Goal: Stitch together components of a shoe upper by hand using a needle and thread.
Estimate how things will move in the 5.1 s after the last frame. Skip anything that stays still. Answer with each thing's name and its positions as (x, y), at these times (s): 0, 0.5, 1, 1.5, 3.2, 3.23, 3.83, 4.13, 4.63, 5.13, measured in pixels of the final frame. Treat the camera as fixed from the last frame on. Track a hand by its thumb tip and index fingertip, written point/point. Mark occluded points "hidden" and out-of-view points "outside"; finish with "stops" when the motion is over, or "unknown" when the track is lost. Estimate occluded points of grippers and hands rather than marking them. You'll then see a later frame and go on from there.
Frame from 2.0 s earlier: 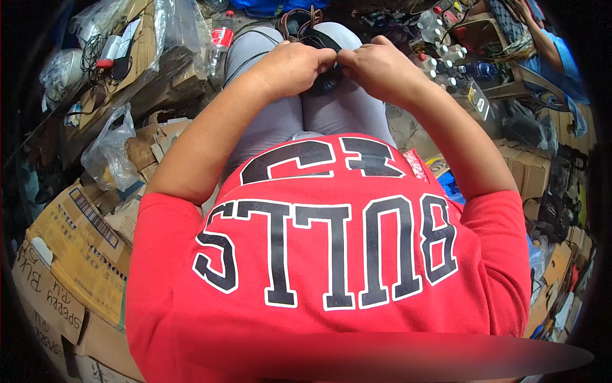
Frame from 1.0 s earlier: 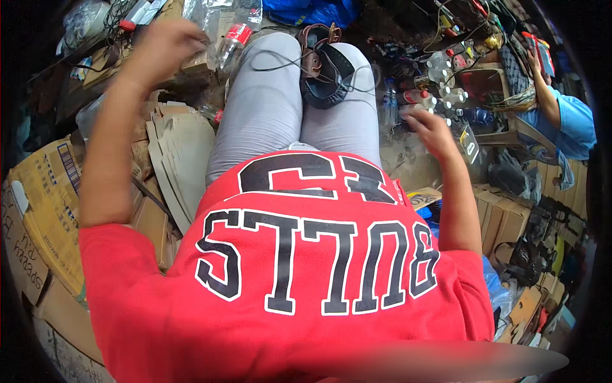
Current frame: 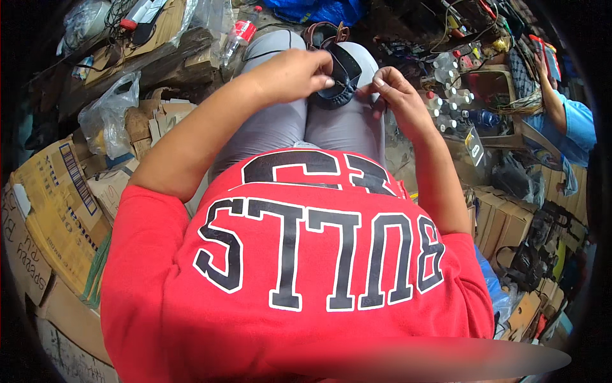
black and brown leather shoe upper: (337, 69) (332, 68) (335, 84) (334, 87) (328, 69) (328, 69) (328, 69) (330, 91) (332, 86) (328, 85)
long black thread: (268, 52) (371, 89) (268, 43) (265, 42) (291, 58) (292, 60) (369, 87) (269, 50) (366, 112) (364, 108)
steel sewing needle: hidden (388, 89) (358, 89) (355, 93) hidden hidden hidden hidden (383, 108) (359, 95)
left hand: (329, 79)/(324, 71) (309, 52)/(316, 46) (346, 84)/(348, 81) (341, 90)/(352, 87) (258, 13)/(251, 37) (255, 14)/(247, 38) (330, 52)/(329, 45) (357, 86)/(352, 73) (352, 83)/(350, 73) (345, 83)/(351, 82)
right hand: (376, 78)/(374, 82) (392, 85)/(390, 80) (371, 93)/(367, 87) (369, 104)/(361, 94) (424, 72)/(420, 98) (427, 73)/(423, 100) (392, 75)/(392, 73) (361, 109)/(375, 117) (392, 120)/(391, 116) (380, 106)/(369, 95)

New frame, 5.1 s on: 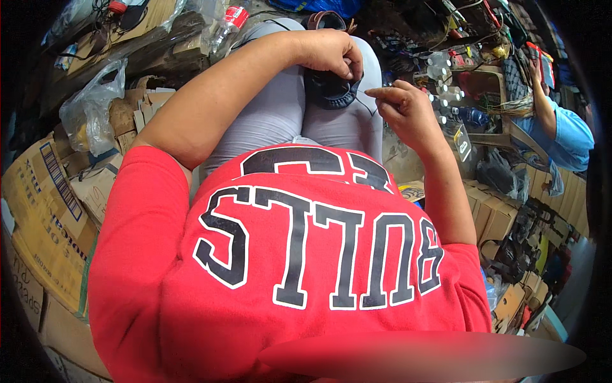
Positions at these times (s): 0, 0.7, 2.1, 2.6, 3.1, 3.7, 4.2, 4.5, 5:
black and brown leather shoe upper: (332, 80) (332, 81) (335, 65) (335, 65) (335, 65) (335, 63) (339, 58) stops
long black thread: (364, 105) (363, 105) (269, 41) (266, 38) (265, 39) (271, 39) (275, 38) (370, 99) (368, 104)
steel sewing needle: (361, 92) (358, 89) (351, 89) (350, 90) (350, 89) (355, 94) (360, 88) (363, 84) (390, 89)
left hand: (347, 79)/(352, 78) (351, 80)/(359, 79) (311, 85)/(326, 81) (310, 82)/(328, 79) (311, 81)/(329, 82) (324, 91)/(332, 82) (340, 88)/(339, 80) (329, 82)/(327, 75) (337, 82)/(338, 79)
right hand: (382, 104)/(371, 93) (371, 100)/(365, 91) (365, 109)/(356, 94) (375, 110)/(357, 95) (377, 102)/(357, 90) (363, 101)/(356, 87) (355, 90)/(354, 86) (364, 89)/(367, 88) (399, 91)/(400, 91)

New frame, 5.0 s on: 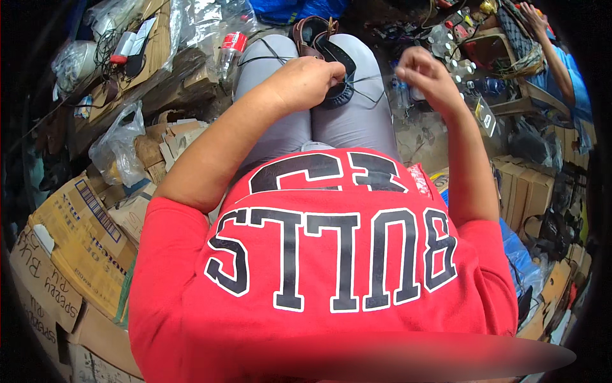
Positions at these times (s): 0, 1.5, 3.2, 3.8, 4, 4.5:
black and brown leather shoe upper: (333, 57) (333, 56) (325, 60) (329, 79) stops
long black thread: (368, 96) (358, 90) (279, 84) (287, 93) stops
left hand: (332, 81)/(333, 79) (319, 80)/(327, 79) unknown
right hand: (396, 75)/(398, 74) (368, 79)/(368, 78) (460, 135)/(456, 128) (366, 79)/(361, 74) (363, 82)/(357, 78) (372, 86)/(354, 87)

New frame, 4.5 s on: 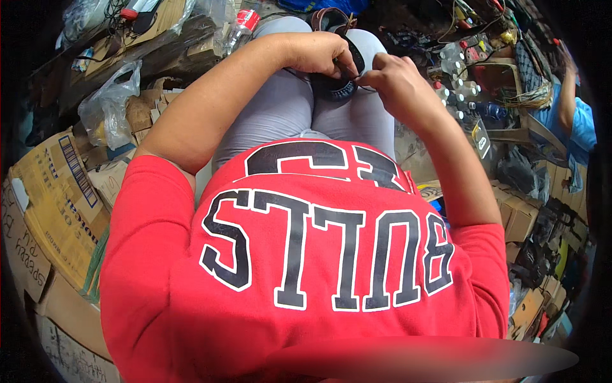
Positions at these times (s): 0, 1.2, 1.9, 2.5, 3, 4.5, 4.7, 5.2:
black and brown leather shoe upper: (336, 77) (331, 54) (331, 54) (331, 54) (331, 54) (349, 48) (348, 45) (337, 46)
long black thread: (295, 74) (296, 55) (280, 52) (283, 51) (293, 57) stops
left hand: (338, 79)/(352, 77) (243, 7)/(240, 32) (117, 323)/(309, 347) (94, 314)/(380, 311) (204, 94)/(263, 50) (337, 35)/(327, 28) (312, 23)/(312, 17) (306, 8)/(284, 3)
right hand: (381, 85)/(363, 83) (449, 129)/(456, 139) (462, 108)/(462, 105) (433, 73)/(434, 59) (354, 63)/(357, 39) (360, 73)/(364, 83) (368, 72)/(370, 83) (359, 69)/(367, 70)

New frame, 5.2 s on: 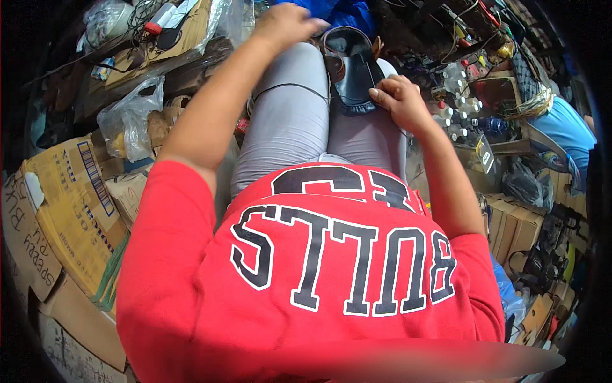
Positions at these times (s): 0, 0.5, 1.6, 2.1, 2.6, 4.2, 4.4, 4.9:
black and brown leather shoe upper: (351, 72) (357, 75) (353, 92) (353, 92) (357, 89) (357, 72) (355, 73) (360, 69)
long black thread: (292, 85) (287, 82) (384, 104) (387, 107) (321, 92) (280, 70) stops
left hand: (322, 35)/(301, 30) (355, 119)/(355, 107) (368, 87)/(371, 82) (363, 90)/(371, 87) (358, 78)/(370, 76) (350, 95)/(361, 89) (350, 98)/(352, 88) (356, 91)/(356, 86)
right hand: (371, 94)/(379, 95) (381, 106)/(391, 113) (394, 100)/(386, 93) (394, 100)/(382, 93) (382, 100)/(379, 94) (386, 102)/(375, 92) (379, 101)/(372, 91) (379, 94)/(380, 93)

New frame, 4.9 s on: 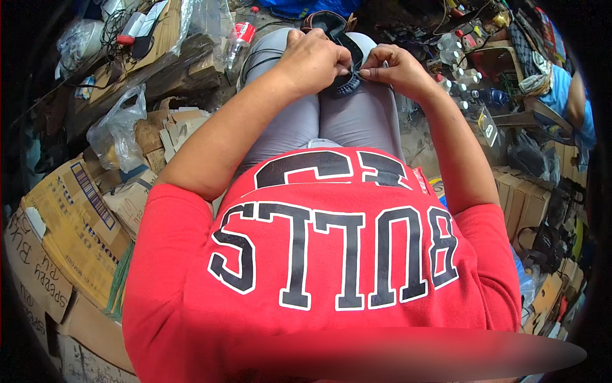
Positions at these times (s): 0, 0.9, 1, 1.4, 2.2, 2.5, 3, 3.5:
black and brown leather shoe upper: (344, 48) (340, 45) (342, 47) (332, 49) (336, 48) stops
long black thread: (263, 57) (373, 81) (374, 82) (358, 75) (267, 59) (287, 64) (370, 85) (301, 58)
left hand: (342, 71)/(341, 66) (342, 72)/(343, 70) (344, 71)/(344, 69) (312, 72)/(319, 72) (335, 82)/(343, 80) (276, 93)/(284, 86) (322, 99)/(320, 103) unknown
right hand: (367, 72)/(368, 71) (393, 46)/(395, 40) (380, 69)/(381, 64) (389, 78)/(387, 76) (352, 65)/(360, 60) (350, 70)/(360, 67) (437, 100)/(420, 93) (489, 165)/(493, 164)

